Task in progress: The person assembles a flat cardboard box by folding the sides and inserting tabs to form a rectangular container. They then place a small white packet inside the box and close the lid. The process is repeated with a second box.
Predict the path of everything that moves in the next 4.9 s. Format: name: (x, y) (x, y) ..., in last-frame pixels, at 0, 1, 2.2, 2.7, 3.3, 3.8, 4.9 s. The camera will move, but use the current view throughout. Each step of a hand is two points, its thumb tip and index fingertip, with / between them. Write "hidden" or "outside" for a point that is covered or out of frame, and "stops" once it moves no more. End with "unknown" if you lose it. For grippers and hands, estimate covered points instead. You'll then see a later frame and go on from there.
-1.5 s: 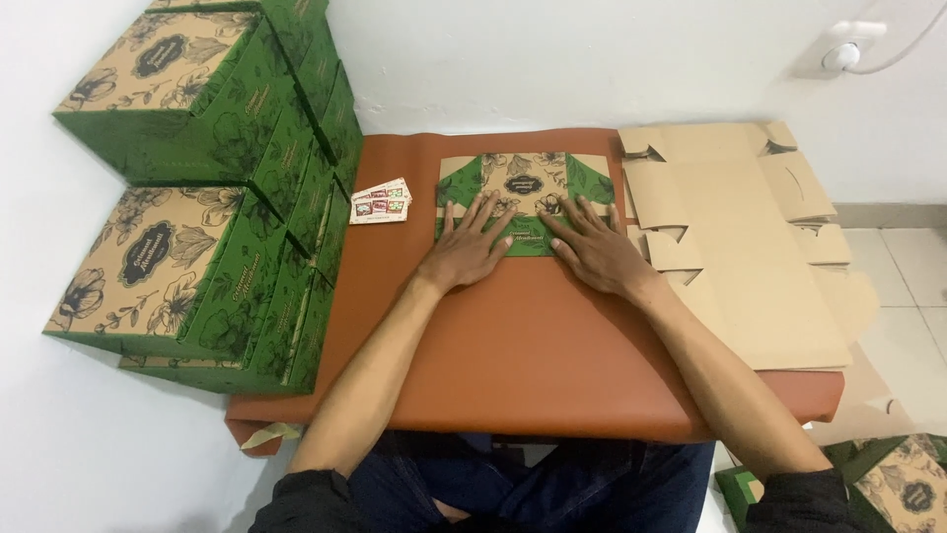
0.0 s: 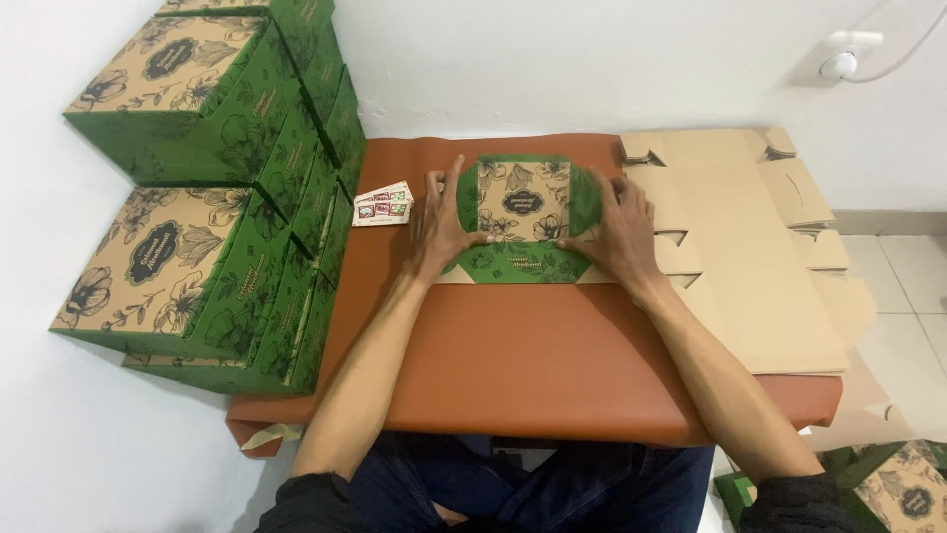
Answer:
green and brown printed cardboard box blank: (524, 219) (525, 232) (523, 272) (515, 280) (515, 283) (509, 284) (515, 230)
left hand: (492, 236)/(460, 156) (465, 250)/(490, 237) (493, 292)/(511, 268) (490, 290)/(494, 262) (510, 312)/(508, 231) (512, 310)/(526, 233) (466, 211)/(480, 181)
right hand: (561, 245)/(590, 168) (598, 218)/(605, 261) (553, 241)/(538, 225) (550, 247)/(555, 244) (538, 258)/(542, 243) (545, 246)/(571, 252) (541, 262)/(564, 232)

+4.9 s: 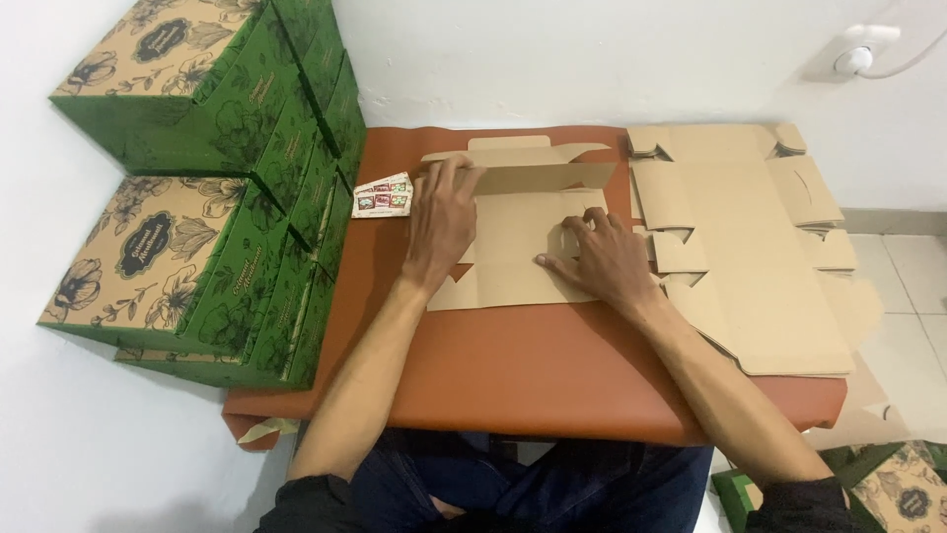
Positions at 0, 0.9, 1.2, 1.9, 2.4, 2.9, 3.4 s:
left hand: (467, 205)/(483, 174) (480, 224)/(488, 208) (483, 240)/(491, 221) (473, 215)/(467, 225) (492, 199)/(487, 243) (513, 250)/(508, 269) (481, 293)/(476, 288)
right hand: (544, 258)/(568, 228) (585, 235)/(593, 233) (583, 225)/(593, 227) (543, 268)/(540, 268) (543, 299)/(541, 271) (538, 301)/(534, 274) (558, 259)/(576, 269)

